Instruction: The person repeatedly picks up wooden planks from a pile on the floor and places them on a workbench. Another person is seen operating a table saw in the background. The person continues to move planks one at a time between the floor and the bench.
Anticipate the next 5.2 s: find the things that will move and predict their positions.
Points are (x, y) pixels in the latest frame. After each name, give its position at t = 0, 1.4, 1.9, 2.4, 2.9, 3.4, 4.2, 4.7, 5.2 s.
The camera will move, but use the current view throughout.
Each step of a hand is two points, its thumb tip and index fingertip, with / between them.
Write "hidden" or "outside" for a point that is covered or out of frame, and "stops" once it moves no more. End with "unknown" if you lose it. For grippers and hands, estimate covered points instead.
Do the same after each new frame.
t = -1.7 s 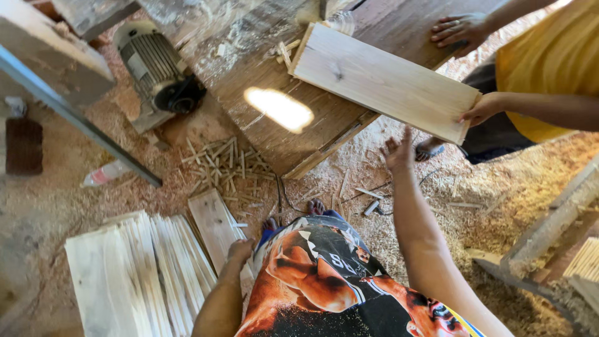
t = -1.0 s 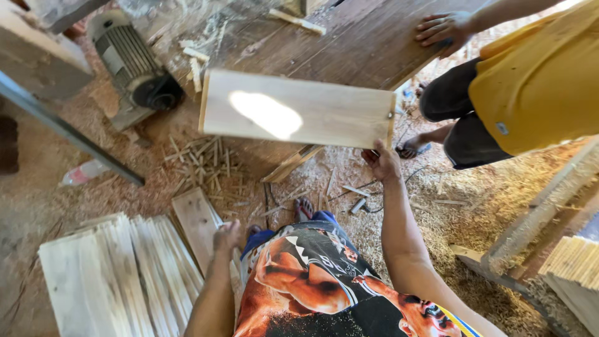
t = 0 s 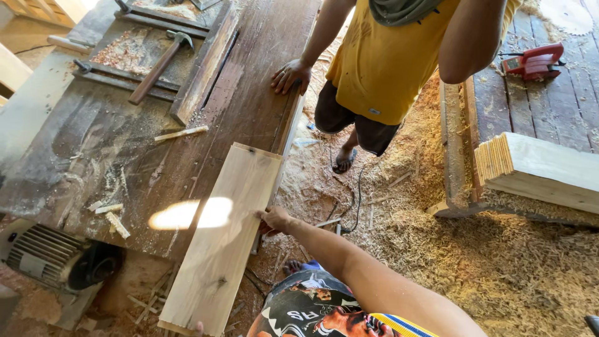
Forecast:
pale wooden plank with dark knot: (223, 240) outside outside outside outside outside outside stops
long thin wood offcut: (182, 134) (182, 134) (182, 134) (182, 134) (182, 134) (182, 134) (182, 134) (182, 134) (158, 146)
left hand: (202, 295)/(199, 299) outside outside outside outside outside (209, 321)/(192, 325) (202, 161)/(173, 145) (186, 149)/(165, 136)
right hand: (253, 210)/(256, 216) (220, 329)/(229, 327) (226, 276)/(223, 267) (239, 250)/(226, 199) (252, 233)/(233, 188) (257, 226)/(236, 184) (219, 255)/(224, 203) (220, 266)/(225, 208) (221, 264)/(226, 206)

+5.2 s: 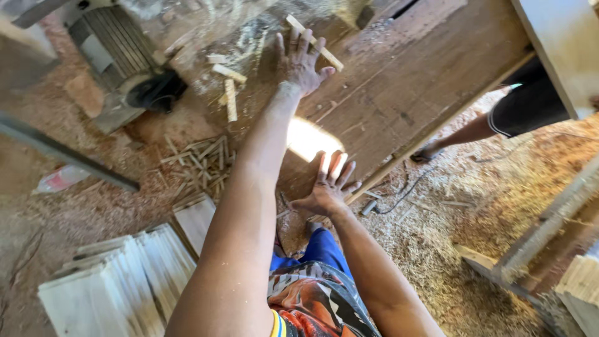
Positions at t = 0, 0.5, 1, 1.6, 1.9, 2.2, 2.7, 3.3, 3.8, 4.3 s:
long thin wood offcut: (314, 43) (204, 89) hidden hidden hidden hidden hidden hidden hidden hidden
left hand: (340, 69)/(324, 30) (238, 103)/(214, 70) (253, 222)/(240, 218) (221, 266)/(212, 267) (247, 263)/(232, 255) (267, 227)/(247, 209) (301, 184)/(263, 151) (299, 185)/(255, 148) stops
right hand: (291, 208)/(327, 154) (294, 200)/(330, 146) (292, 201)/(327, 147) (289, 203)/(317, 158) (330, 233)/(342, 198) (360, 246)/(375, 234) (370, 187)/(398, 168) (349, 158)/(399, 147) (346, 160)/(376, 151) (350, 204)/(355, 192)

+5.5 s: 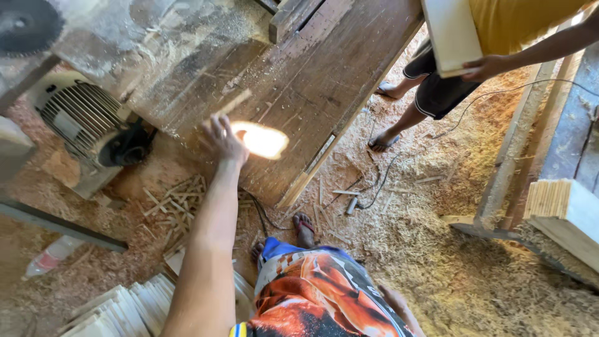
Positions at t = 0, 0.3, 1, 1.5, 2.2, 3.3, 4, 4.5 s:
long thin wood offcut: (227, 107) (155, 168) hidden hidden hidden hidden hidden hidden
left hand: (247, 132)/(218, 110) (210, 166)/(170, 163) (263, 174)/(219, 150) stops
right hand: (372, 278)/(373, 282) (358, 248)/(357, 253) (352, 250)/(352, 259) (348, 239)/(349, 243) (347, 245)/(349, 255) (344, 232)/(346, 236) stops

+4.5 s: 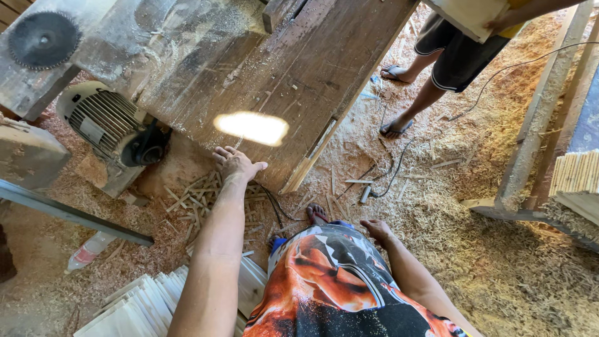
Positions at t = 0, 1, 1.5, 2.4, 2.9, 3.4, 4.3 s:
pale wooden plank: (468, 14) (468, 14) (468, 14) (282, 138) (250, 209) (196, 334) (176, 308)
right hand: (355, 217)/(358, 223) (340, 191)/(341, 195) (348, 170)/(345, 174) (335, 92)/(325, 98) (287, 153)/(284, 158) (252, 253)/(249, 250) (325, 221)/(330, 217)

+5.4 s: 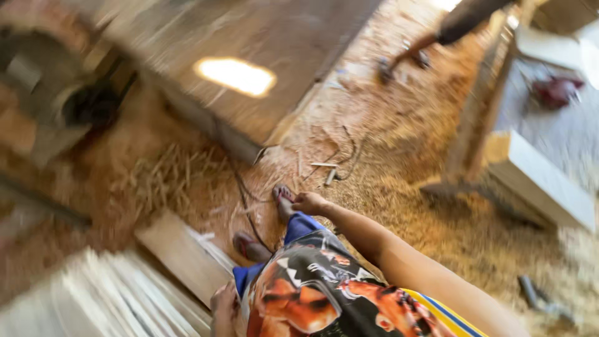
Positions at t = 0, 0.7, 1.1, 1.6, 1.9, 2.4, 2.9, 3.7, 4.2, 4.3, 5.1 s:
left hand: (238, 273)/(235, 275) (225, 231)/(224, 233) (214, 162)/(196, 161) (252, 118)/(212, 104) (243, 107)/(200, 100) (240, 109)/(200, 103) (236, 110)/(196, 104) (238, 109)/(196, 105) (243, 108)/(203, 101) (242, 107)/(203, 101) (250, 104)/(211, 95)
right hand: (288, 207)/(292, 203) (329, 222)/(335, 228) (316, 159)/(326, 156) (280, 113)/(298, 79) (281, 126)/(295, 83) (285, 132)/(296, 84) (281, 133)/(292, 86) (282, 134)/(292, 86) (287, 132)/(296, 83) (287, 132)/(298, 82) (291, 128)/(301, 77)

